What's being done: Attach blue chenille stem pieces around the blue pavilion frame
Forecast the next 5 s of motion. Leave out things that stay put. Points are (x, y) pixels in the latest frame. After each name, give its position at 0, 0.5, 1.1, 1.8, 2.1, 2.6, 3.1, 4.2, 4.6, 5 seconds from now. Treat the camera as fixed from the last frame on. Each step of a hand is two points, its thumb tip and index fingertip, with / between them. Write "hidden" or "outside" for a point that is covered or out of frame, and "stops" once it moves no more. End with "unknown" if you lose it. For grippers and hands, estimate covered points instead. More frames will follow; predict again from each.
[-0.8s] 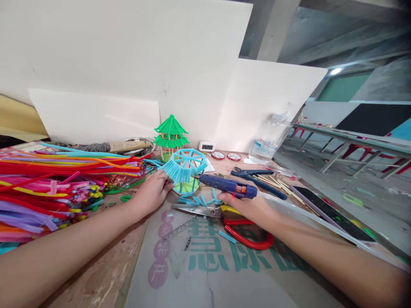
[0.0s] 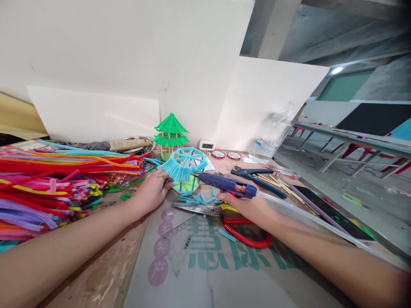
dark blue hot glue gun: (229, 184) (230, 183) (231, 182) (232, 181) (232, 181) (231, 182) (231, 182) (231, 181) (231, 183) (230, 149)
right hand: (216, 193)/(222, 193) (217, 191)/(218, 188) (217, 190)/(216, 185) (220, 189)/(219, 188) (218, 188)/(220, 189) (218, 189)/(221, 187) (217, 190)/(219, 187) (218, 188)/(220, 188) (218, 192)/(219, 188) (224, 155)/(225, 162)

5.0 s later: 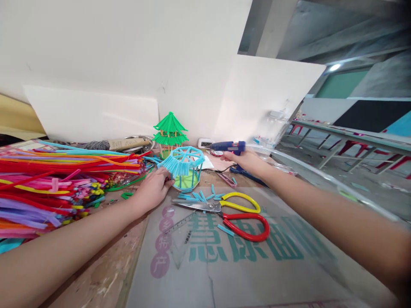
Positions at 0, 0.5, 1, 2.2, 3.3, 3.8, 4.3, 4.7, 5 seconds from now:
dark blue hot glue gun: (229, 147) (218, 153) stops
right hand: (223, 153)/(224, 160) (217, 162)/(220, 159) (228, 160)/(231, 159) unknown

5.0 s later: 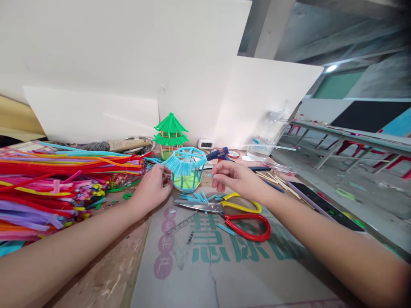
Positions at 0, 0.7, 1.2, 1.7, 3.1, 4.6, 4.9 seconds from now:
short blue chenille stem piece: hidden hidden hidden hidden (197, 193) (203, 177) (203, 177)
left hand: (170, 180)/(169, 178) (169, 176)/(174, 174) (195, 204)/(196, 193) (190, 198)/(192, 195) (186, 192)/(181, 193) (180, 185)/(176, 192) (179, 184)/(179, 189)
right hand: (214, 176)/(213, 176) (203, 196)/(195, 193) (201, 195)/(197, 196) (198, 201)/(194, 196) (202, 193)/(201, 195) (203, 178)/(208, 184) (204, 177)/(207, 185)

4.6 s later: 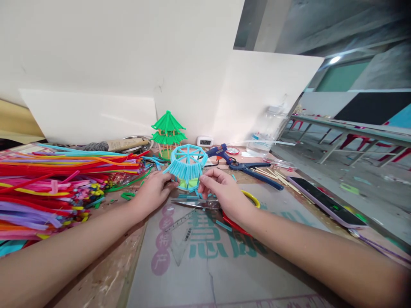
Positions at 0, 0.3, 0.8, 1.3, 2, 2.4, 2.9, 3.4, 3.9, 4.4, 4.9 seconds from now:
right hand: (199, 175)/(204, 181) (200, 174)/(203, 182) (195, 179)/(201, 187) (196, 178)/(201, 190) (201, 173)/(201, 187) (196, 190)/(196, 167) (194, 191)/(194, 169) (196, 186)/(196, 172) (197, 192)/(199, 159) (225, 150)/(227, 155) (213, 160)/(216, 164)

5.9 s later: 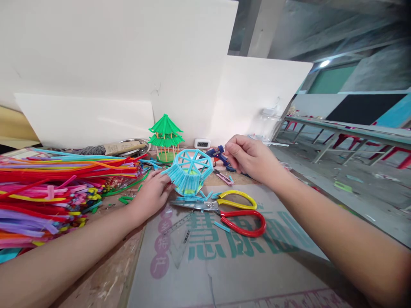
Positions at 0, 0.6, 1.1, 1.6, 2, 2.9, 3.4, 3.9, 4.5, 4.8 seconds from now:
left hand: (172, 185)/(174, 192) (173, 185)/(174, 190) (173, 185)/(172, 191) (175, 185)/(171, 191) (175, 185)/(175, 189) (150, 179)/(152, 180) (190, 185)/(198, 162) (189, 180)/(195, 167) (190, 180)/(195, 167) (190, 173)/(194, 162)
right hand: (225, 146)/(228, 158) (238, 172)/(232, 172) (223, 170)/(231, 175) (220, 167)/(221, 158) (194, 194)/(192, 172) (196, 176)/(191, 188) (193, 176)/(197, 188) (192, 177)/(194, 186) (194, 173)/(195, 186) (193, 176)/(199, 194)

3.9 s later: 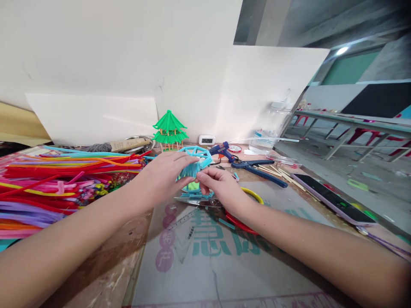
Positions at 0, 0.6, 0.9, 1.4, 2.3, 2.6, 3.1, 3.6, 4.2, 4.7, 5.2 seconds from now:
left hand: (193, 176)/(199, 163) (194, 176)/(199, 163) (194, 169)/(198, 158) (199, 161)/(196, 164) (202, 162)/(195, 169) (202, 163)/(195, 169) (193, 135)/(191, 141) (159, 149)/(154, 158) (162, 178)/(169, 179) (178, 184)/(176, 188) (176, 183)/(175, 190)
right hand: (195, 173)/(198, 182) (197, 170)/(199, 183) (197, 172)/(203, 190) (197, 169)/(201, 191) (193, 177)/(198, 189) (195, 175)/(198, 189) (193, 177)/(192, 189) (210, 166)/(214, 182) (235, 163)/(232, 163) (232, 205)/(221, 194) unknown

